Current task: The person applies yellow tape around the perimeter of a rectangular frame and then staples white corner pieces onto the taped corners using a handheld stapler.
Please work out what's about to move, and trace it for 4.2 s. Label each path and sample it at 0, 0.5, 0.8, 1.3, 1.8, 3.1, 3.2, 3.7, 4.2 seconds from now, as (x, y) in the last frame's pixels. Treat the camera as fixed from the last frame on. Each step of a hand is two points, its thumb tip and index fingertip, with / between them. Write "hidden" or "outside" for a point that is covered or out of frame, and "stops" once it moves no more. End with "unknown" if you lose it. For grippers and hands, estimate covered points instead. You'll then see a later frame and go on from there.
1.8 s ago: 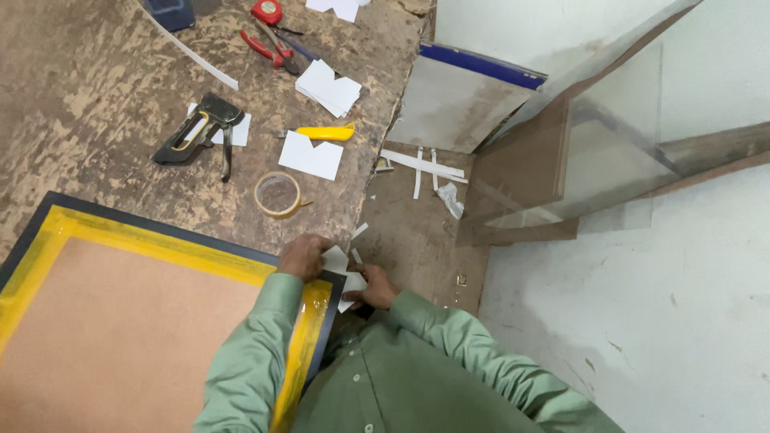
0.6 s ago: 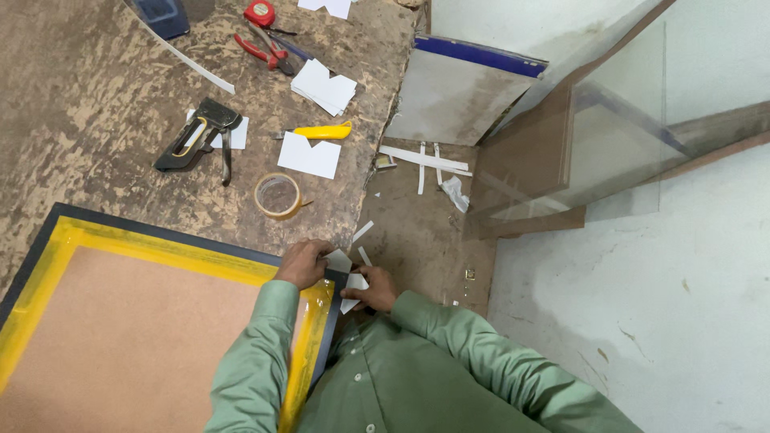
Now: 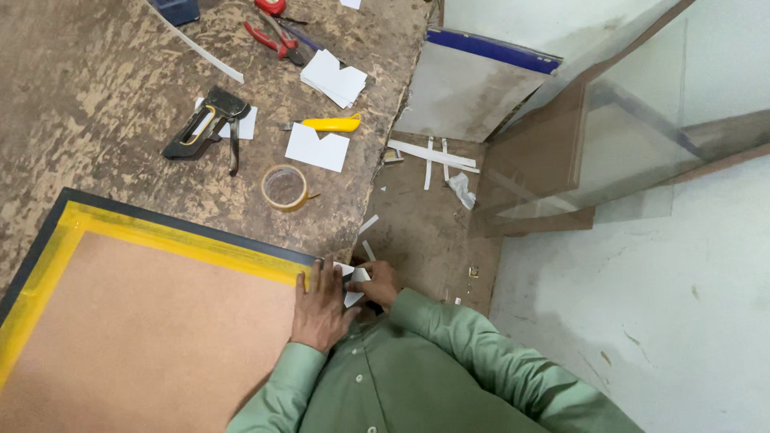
black and yellow staple gun: (211, 123) (211, 123) (211, 123) (211, 123) (211, 120) (312, 296) (311, 298) (287, 294) (264, 312)
white notched paper corner piece: (354, 280) (342, 267) (341, 267) (339, 275) stops
left hand: (358, 307)/(337, 268) (355, 284)/(347, 278) (349, 280)/(344, 271) (315, 251)/(314, 247) (244, 136)/(198, 106) (326, 302)/(294, 304) (324, 303)/(292, 303) (300, 297)/(277, 291) (276, 318)/(257, 310)
right hand: (350, 286)/(352, 277) (359, 281)/(355, 282) (353, 275)/(349, 263) (351, 277)/(357, 270) (347, 283)/(356, 274) (340, 280)/(344, 272) (340, 280)/(344, 274) (340, 279)/(346, 272) (342, 273)/(347, 265)

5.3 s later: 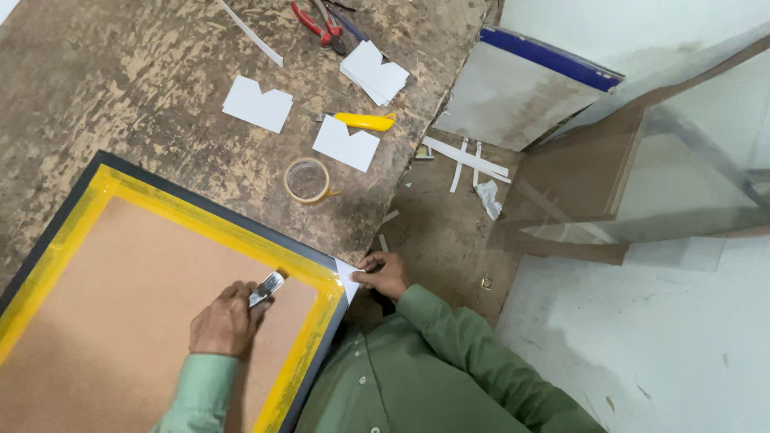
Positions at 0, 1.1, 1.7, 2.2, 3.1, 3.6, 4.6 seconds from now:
black and yellow staple gun: (260, 295) (219, 347) hidden hidden hidden hidden hidden
white notched paper corner piece: (345, 144) (281, 206) (108, 141) (120, 160) (124, 166) (126, 165) (141, 171)
left hand: (267, 303)/(254, 287) (219, 326)/(178, 302) (48, 126)/(35, 125) (85, 149)/(74, 150) (96, 150)/(93, 152) (133, 181)/(96, 157) (178, 348)/(161, 344)
right hand: (351, 275)/(359, 268) (306, 188)/(304, 180) (117, 133)/(129, 115) (140, 163)/(151, 154) (153, 197)/(138, 169) (109, 155)/(120, 144) (128, 166)/(133, 151)

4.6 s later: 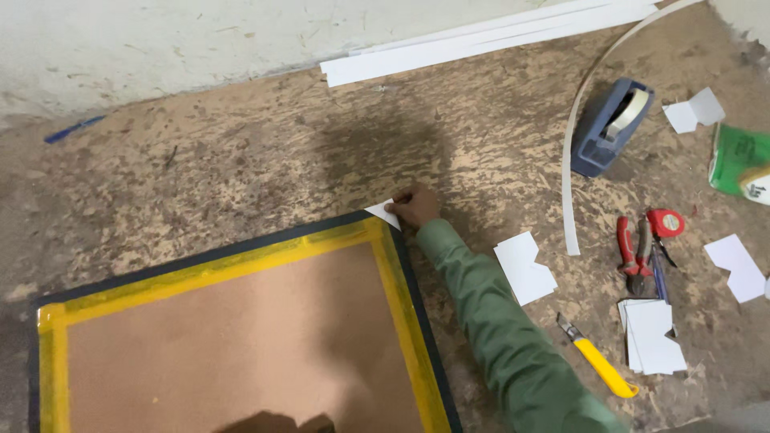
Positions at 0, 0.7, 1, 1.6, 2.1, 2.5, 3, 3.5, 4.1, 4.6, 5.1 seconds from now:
black and yellow staple gun: hidden (359, 221) (353, 223) (319, 261) (357, 217) (361, 217) (360, 222) (339, 274) (344, 408) outside outside
left hand: (293, 381)/(284, 358) (370, 232)/(340, 223) (365, 235)/(339, 228) (336, 277)/(305, 259) (376, 227)/(339, 210) (378, 230)/(342, 213) (369, 235)/(345, 223) (337, 288)/(322, 271) outside/(338, 429) outside outside
right hand: (384, 206)/(395, 197) (379, 208)/(390, 200) (379, 208)/(390, 198) (379, 207)/(390, 197) (379, 207)/(388, 199) (380, 209)/(388, 201) (380, 208)/(392, 199) (380, 205)/(389, 197) (364, 419)/(365, 378) outside outside

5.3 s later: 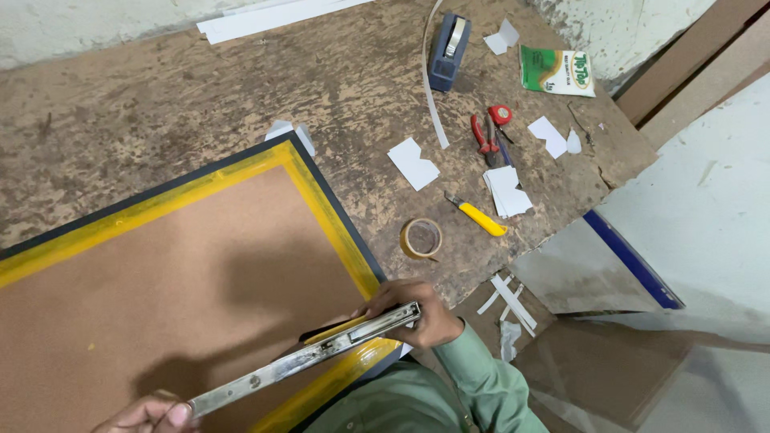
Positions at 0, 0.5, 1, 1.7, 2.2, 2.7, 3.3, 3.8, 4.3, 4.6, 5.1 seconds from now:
black and yellow staple gun: (351, 337) (300, 345) (283, 352) (280, 353) (314, 343) (320, 347) (333, 359) (287, 316) (266, 276) (271, 258) (271, 258)
left hand: (181, 404)/(183, 415) (204, 383)/(208, 394) (207, 382)/(211, 395) (174, 396)/(181, 406) (230, 385)/(231, 393) (273, 378)/(267, 363) (305, 422)/(308, 378) (310, 367)/(291, 334) (260, 300)/(249, 275) (267, 249)/(245, 218) (282, 133)/(278, 121)
right hand: (377, 333)/(373, 315) (341, 341)/(337, 323) (330, 344)/(330, 332) (333, 343)/(338, 328) (346, 339)/(345, 316) (349, 339)/(346, 319) (356, 343)/(345, 323) (318, 303)/(316, 293) (314, 169)/(332, 151) (295, 160)/(307, 150) (299, 174)/(298, 160)

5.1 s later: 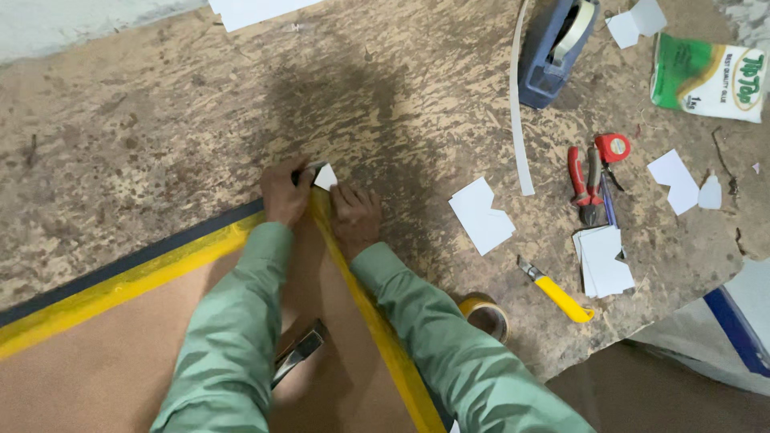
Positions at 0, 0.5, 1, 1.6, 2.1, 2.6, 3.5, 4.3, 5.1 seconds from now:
black and yellow staple gun: (298, 352) (298, 352) (298, 352) (302, 201) (302, 192) (187, 354) (159, 415) outside outside
white notched paper corner piece: (481, 216) (481, 216) (481, 216) (481, 216) (481, 216) (481, 216) (481, 202) (488, 207) outside
left hand: (317, 160)/(313, 143) (331, 202)/(324, 169) (303, 366)/(276, 327) (305, 213)/(283, 210) (307, 205)/(282, 205) (178, 362)/(170, 353) (157, 428)/(155, 422) outside/(113, 404) outside
right hand: (336, 202)/(335, 184) (320, 165)/(333, 161) (322, 169)/(330, 159) (320, 168)/(326, 160) (318, 169)/(325, 160) (336, 176)/(341, 154) (509, 193)/(518, 185) (526, 177)/(564, 183) (5, 365)/(16, 334)

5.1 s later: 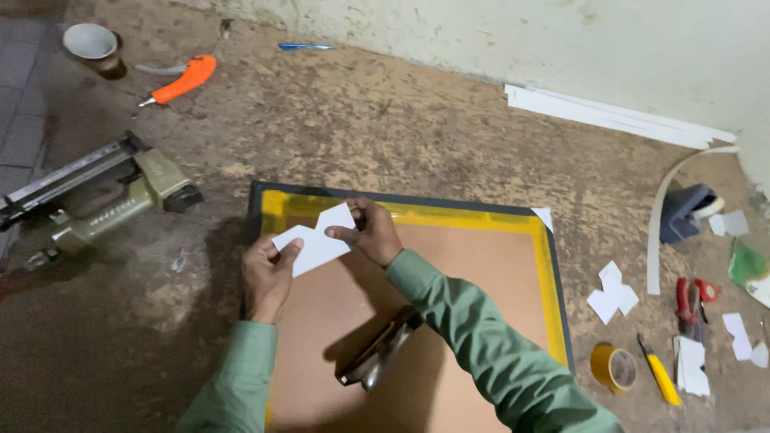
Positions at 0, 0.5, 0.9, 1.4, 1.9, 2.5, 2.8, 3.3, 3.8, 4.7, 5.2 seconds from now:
black and yellow staple gun: (379, 349) (379, 349) (379, 349) (379, 349) (379, 349) (379, 349) (379, 349) (350, 341) (240, 169) (226, 150) (243, 147)
white notched paper corner piece: (315, 244) (248, 149) (256, 166) (263, 169) (265, 172) (260, 176) (269, 179) stops
left hand: (301, 238)/(299, 236) (237, 150)/(227, 147) (256, 176)/(246, 170) (261, 181)/(258, 182) (278, 195)/(275, 192) (266, 179)/(253, 166) (415, 374)/(384, 323) (348, 334)/(346, 313) (244, 190)/(208, 167) (238, 165)/(196, 158) (240, 162)/(228, 148)
right hand: (327, 228)/(335, 213) (262, 144)/(272, 127) (277, 167)/(284, 153) (294, 168)/(297, 162) (272, 175)/(283, 166) (280, 220)/(278, 182) (281, 228)/(281, 185) (281, 238)/(279, 190) (277, 239)/(278, 193) stops

